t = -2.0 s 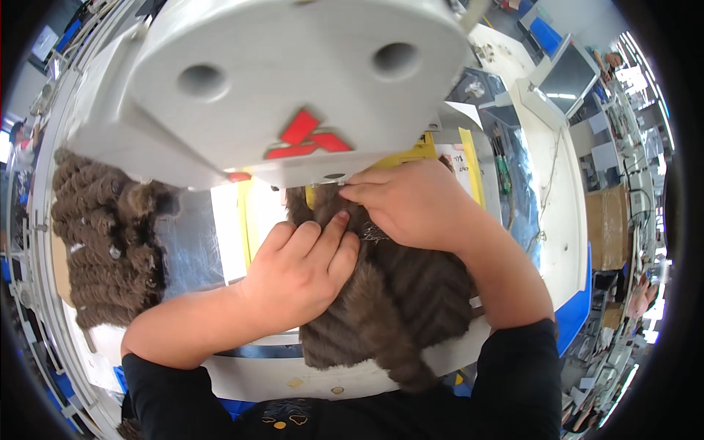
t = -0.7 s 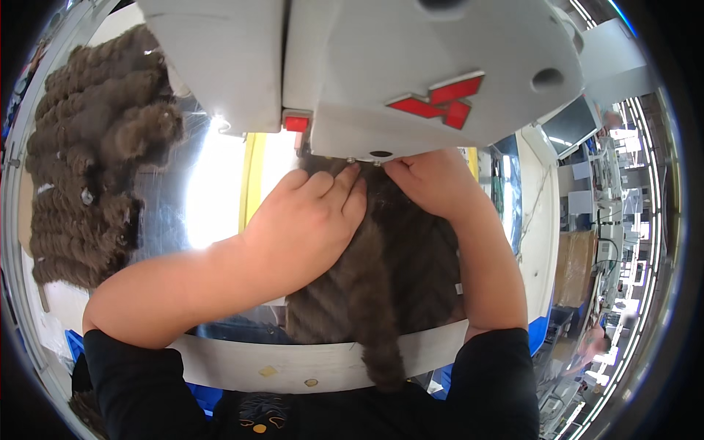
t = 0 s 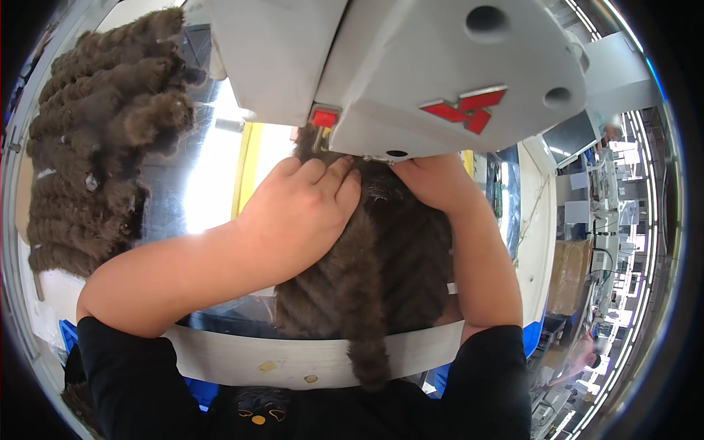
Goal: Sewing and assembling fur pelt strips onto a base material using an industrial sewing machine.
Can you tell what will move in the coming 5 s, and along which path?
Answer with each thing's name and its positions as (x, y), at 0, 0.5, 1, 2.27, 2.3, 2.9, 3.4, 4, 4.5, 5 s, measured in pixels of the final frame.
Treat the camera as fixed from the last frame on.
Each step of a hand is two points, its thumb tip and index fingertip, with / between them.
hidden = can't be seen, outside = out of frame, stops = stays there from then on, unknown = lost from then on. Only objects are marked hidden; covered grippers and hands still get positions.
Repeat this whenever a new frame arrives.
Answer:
brown chevron fur panel with silver logo: (394, 251) (382, 262) (377, 266) (369, 286) (368, 286) (359, 262) (303, 238) (270, 232) (274, 231) (292, 228)
brown fur tube strip: (357, 275) (350, 270) (348, 273) (343, 285) (342, 285) (334, 271) (261, 311) (90, 279) (109, 308) (220, 357)
left hand: (324, 208)/(348, 172) (315, 204)/(334, 174) (311, 203)/(331, 172) (307, 231)/(327, 205) (307, 231)/(325, 205) (328, 334)/(375, 308) (261, 366)/(248, 349) unknown
right hand: (390, 151)/(381, 135) (378, 192)/(356, 172) (371, 195)/(355, 174) (370, 227)/(364, 213) (369, 227)/(363, 213) (361, 228)/(358, 214) (359, 218)/(350, 196) (355, 227)/(343, 198) (355, 233)/(344, 204) (215, 343)/(229, 368)

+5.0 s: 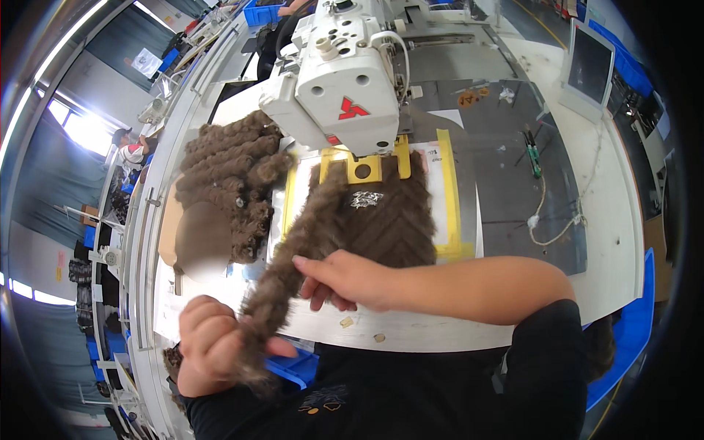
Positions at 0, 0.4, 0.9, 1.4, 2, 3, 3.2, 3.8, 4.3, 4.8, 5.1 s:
brown fur tube strip: (292, 262) (321, 273) (339, 272) (341, 275) (339, 250) (348, 216) (346, 217) (344, 224) (346, 224) stops
left hand: (298, 351)/(238, 342) (296, 305)/(286, 288) (345, 291)/(347, 264) (359, 324)/(361, 274) (375, 307)/(375, 273) (375, 240)/(376, 238) (372, 239)/(375, 233) (370, 239)/(367, 224) (371, 229)/(378, 214) (381, 245)/(377, 238) (387, 248)/(379, 239)
right hand: (294, 262)/(307, 302) (302, 308)/(331, 327) (334, 338)/(355, 352) (357, 360)/(387, 364) (407, 337)/(427, 330) (387, 233)/(391, 207) (384, 237)/(388, 207) (393, 224)/(412, 205) (391, 230)/(408, 221) (376, 230)/(396, 208) (376, 245)/(387, 224)

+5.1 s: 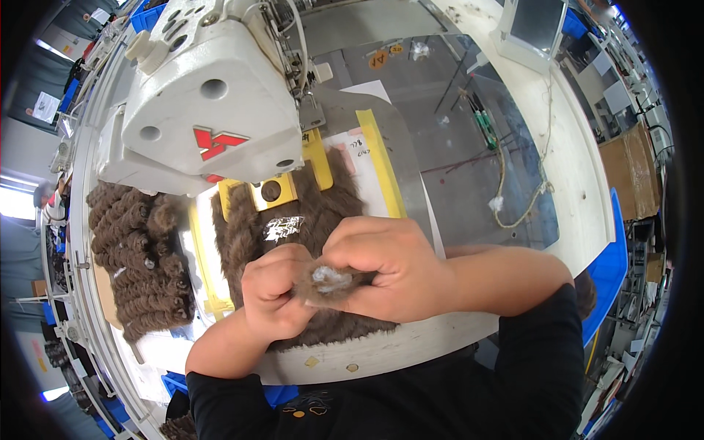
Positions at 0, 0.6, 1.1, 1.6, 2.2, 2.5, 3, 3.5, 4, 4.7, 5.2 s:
brown chevron fur panel with silver logo: (306, 240) (306, 240) (306, 240) (305, 261) (309, 263) (315, 266) (317, 264) (309, 265) (308, 263) (310, 267) (306, 258)
brown fur tube strip: (275, 280) (293, 281) (305, 282) (303, 281) (298, 284) (297, 286) (296, 285) (301, 289) (301, 286) (303, 285) (306, 280)
left hand: (330, 290)/(317, 281) (342, 272)/(356, 238) (307, 234)/(321, 204) (304, 216)/(311, 187) (298, 211)/(302, 197) (296, 213)/(301, 199) (294, 209)/(302, 194) (305, 217)/(304, 204) (302, 220)/(306, 202) (304, 220)/(309, 199) (308, 234)/(317, 199)
right hand: (317, 302)/(322, 273) (342, 219)/(367, 212) (316, 180)/(313, 165) (320, 164)/(314, 149) (317, 157)/(326, 147) (316, 158)/(322, 148) (337, 171)/(326, 167) (344, 193)/(333, 185) (342, 196)/(341, 191) (349, 188)/(339, 183) (352, 172)/(332, 172)

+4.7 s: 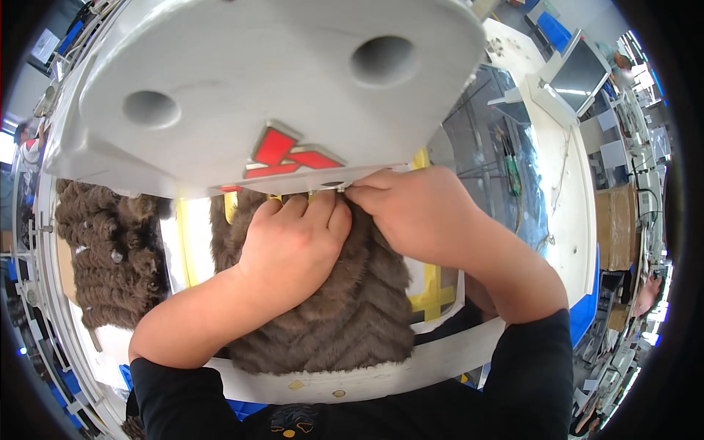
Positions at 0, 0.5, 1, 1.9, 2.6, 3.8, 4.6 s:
brown chevron fur panel with silver logo: (317, 288) (309, 278) (305, 265) (307, 254) (297, 259) (316, 284) (318, 288)
brown fur tube strip: (310, 310) (312, 303) (316, 294) (323, 282) (318, 293) (305, 311) (311, 309)
left hand: (319, 234)/(328, 211) (324, 253)/(342, 215) (339, 266)/(348, 222) (330, 242)/(341, 192) (311, 240)/(323, 194) (291, 255)/(309, 219) (297, 268)/(319, 226)
right hand: (380, 208)/(368, 200) (386, 191)/(361, 185) (389, 186)/(365, 180) (392, 160)/(378, 148) (398, 189)/(373, 177) (369, 226)/(342, 217) (373, 237)/(364, 235)

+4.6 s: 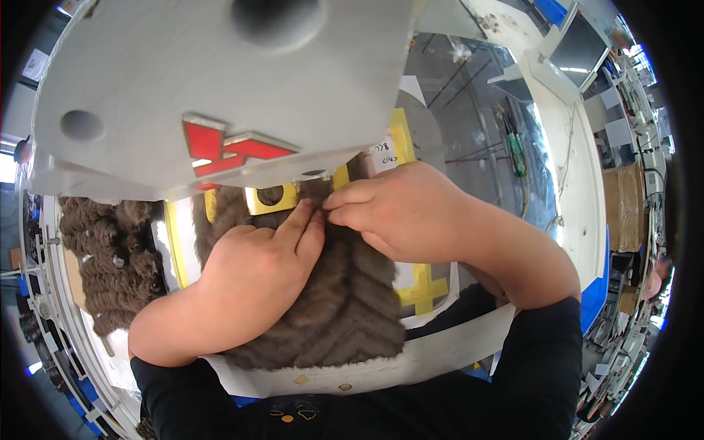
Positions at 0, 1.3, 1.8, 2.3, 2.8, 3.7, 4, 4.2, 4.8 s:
brown chevron fur panel with silver logo: (310, 280) (375, 267) (383, 304) (543, 292) (590, 318) hidden hidden hidden hidden
brown fur tube strip: (303, 302) (380, 290) (383, 336) (502, 341) (585, 319) hidden hidden hidden hidden
left hand: (287, 262)/(307, 218) (355, 305)/(350, 295) (348, 345)/(338, 337) (355, 361)/(368, 300) (369, 326)/(366, 271) (327, 298)/(319, 276) (113, 293)/(99, 286) (110, 391)/(104, 398) (140, 432)/(142, 437)
right hand: (363, 226)/(355, 224) (451, 188)/(441, 177) (441, 249)/(427, 230) (588, 295)/(598, 262) (621, 327)/(627, 312) (597, 246)/(602, 232) (544, 214)/(541, 202) (529, 205)/(525, 195) (522, 210)/(518, 201)

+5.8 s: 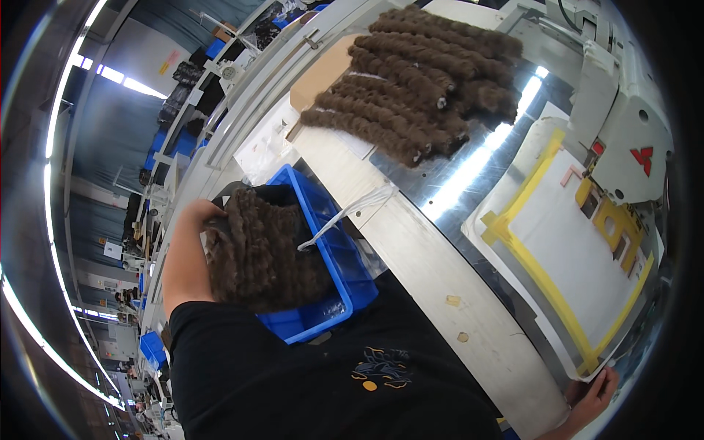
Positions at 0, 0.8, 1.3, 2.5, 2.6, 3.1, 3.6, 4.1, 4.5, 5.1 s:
brown fur panel with black backing: (218, 229) (223, 221) (215, 237) hidden hidden (243, 205) (226, 214) (227, 232) (222, 228) (175, 165)
left hand: (224, 216)/(221, 217) (224, 208)/(223, 206) (216, 230)/(221, 223) (221, 204)/(215, 204) (228, 198)/(222, 197) (221, 215)/(226, 211) (222, 223)/(224, 219) (231, 219)/(236, 214) (222, 222)/(226, 220) (182, 156)/(186, 137)

